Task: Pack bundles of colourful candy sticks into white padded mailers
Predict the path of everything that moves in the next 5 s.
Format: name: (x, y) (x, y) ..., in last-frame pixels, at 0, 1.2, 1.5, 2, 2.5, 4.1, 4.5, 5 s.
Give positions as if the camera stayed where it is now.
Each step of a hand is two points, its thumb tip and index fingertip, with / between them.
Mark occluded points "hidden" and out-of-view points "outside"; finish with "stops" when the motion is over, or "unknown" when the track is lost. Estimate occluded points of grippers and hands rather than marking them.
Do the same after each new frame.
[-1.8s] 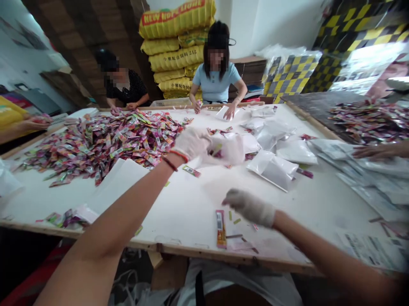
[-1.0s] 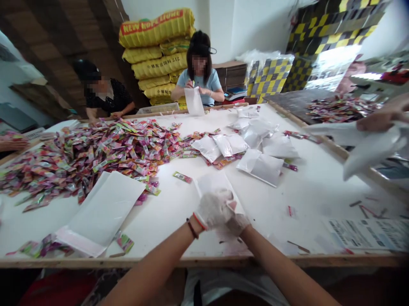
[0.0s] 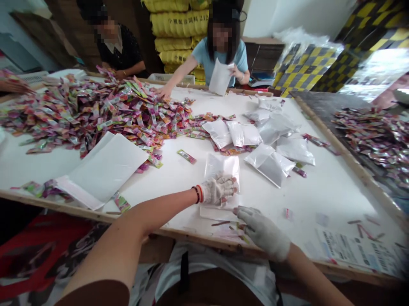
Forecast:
white padded mailer: (220, 184) (279, 161) (299, 153) (299, 153) (299, 153) hidden hidden hidden
bundle of colourful candy sticks: hidden hidden (179, 134) (228, 179) (200, 175) (200, 160) (202, 178) (267, 202)
left hand: (227, 201)/(234, 192) (181, 138)/(177, 133) (183, 138)/(175, 130) (229, 188)/(232, 176) (197, 171)/(195, 169) (199, 165)/(198, 162) (201, 182)/(199, 179) (263, 192)/(266, 190)

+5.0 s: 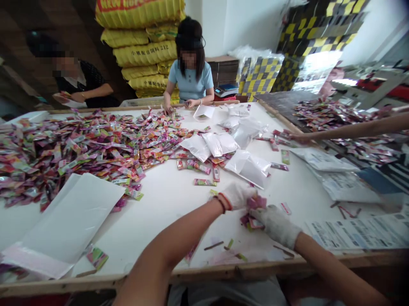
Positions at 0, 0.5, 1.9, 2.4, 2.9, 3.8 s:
bundle of colourful candy sticks: (254, 209) (226, 185) (185, 194) (220, 222) (216, 220) (196, 193)
left hand: (248, 200)/(250, 198) (224, 189)/(223, 184) (183, 202)/(188, 192) (216, 227)/(218, 220) (210, 219)/(210, 214) (181, 193)/(184, 191)
right hand: (262, 221)/(251, 216) (242, 189)/(240, 185) (231, 195)/(226, 186) (228, 193)/(227, 191) (214, 188)/(211, 181) (216, 204)/(208, 198)

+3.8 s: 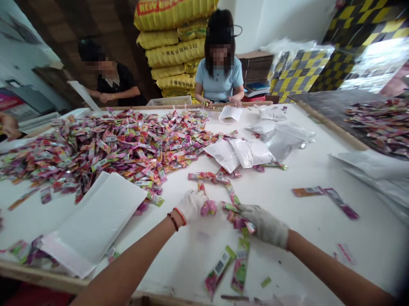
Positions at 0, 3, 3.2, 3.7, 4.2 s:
white padded mailer: (96, 223) (196, 233) (195, 234) (196, 227) (203, 229)
bundle of colourful candy sticks: (220, 209) (244, 255) (236, 257) (238, 243) hidden
left hand: (203, 207)/(207, 203) (234, 251)/(236, 254) (229, 244)/(230, 249) (235, 247)/(236, 246) (250, 260)/(249, 254)
right hand: (246, 229)/(236, 219) (248, 270)/(246, 243) (247, 270)/(240, 248) (234, 253)/(233, 245) (237, 249)/(235, 246)

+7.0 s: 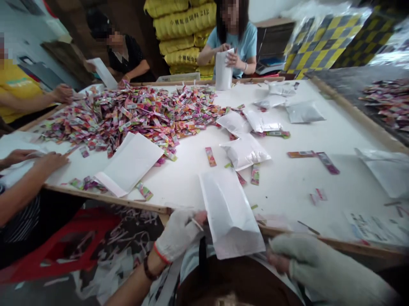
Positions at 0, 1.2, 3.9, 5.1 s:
left hand: (213, 220)/(208, 233) (189, 237)/(194, 226) (234, 188)/(233, 168) (226, 164)/(229, 160)

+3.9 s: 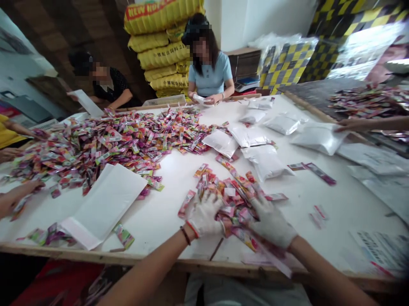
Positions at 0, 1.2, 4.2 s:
bundle of colourful candy sticks: (230, 202) (229, 197) (281, 199)
left hand: (227, 220)/(224, 195) (215, 193)/(218, 187) unknown
right hand: (250, 211)/(249, 191) (250, 194)/(251, 194) (284, 206)/(285, 204)

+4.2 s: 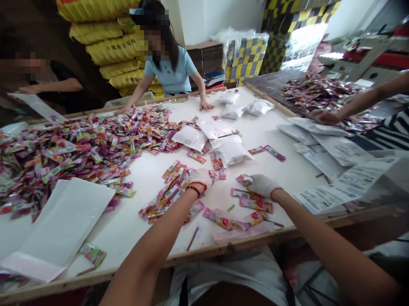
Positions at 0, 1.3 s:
bundle of colourful candy sticks: (245, 181) (247, 198)
right hand: (247, 186)/(249, 185) (256, 204)/(253, 202)

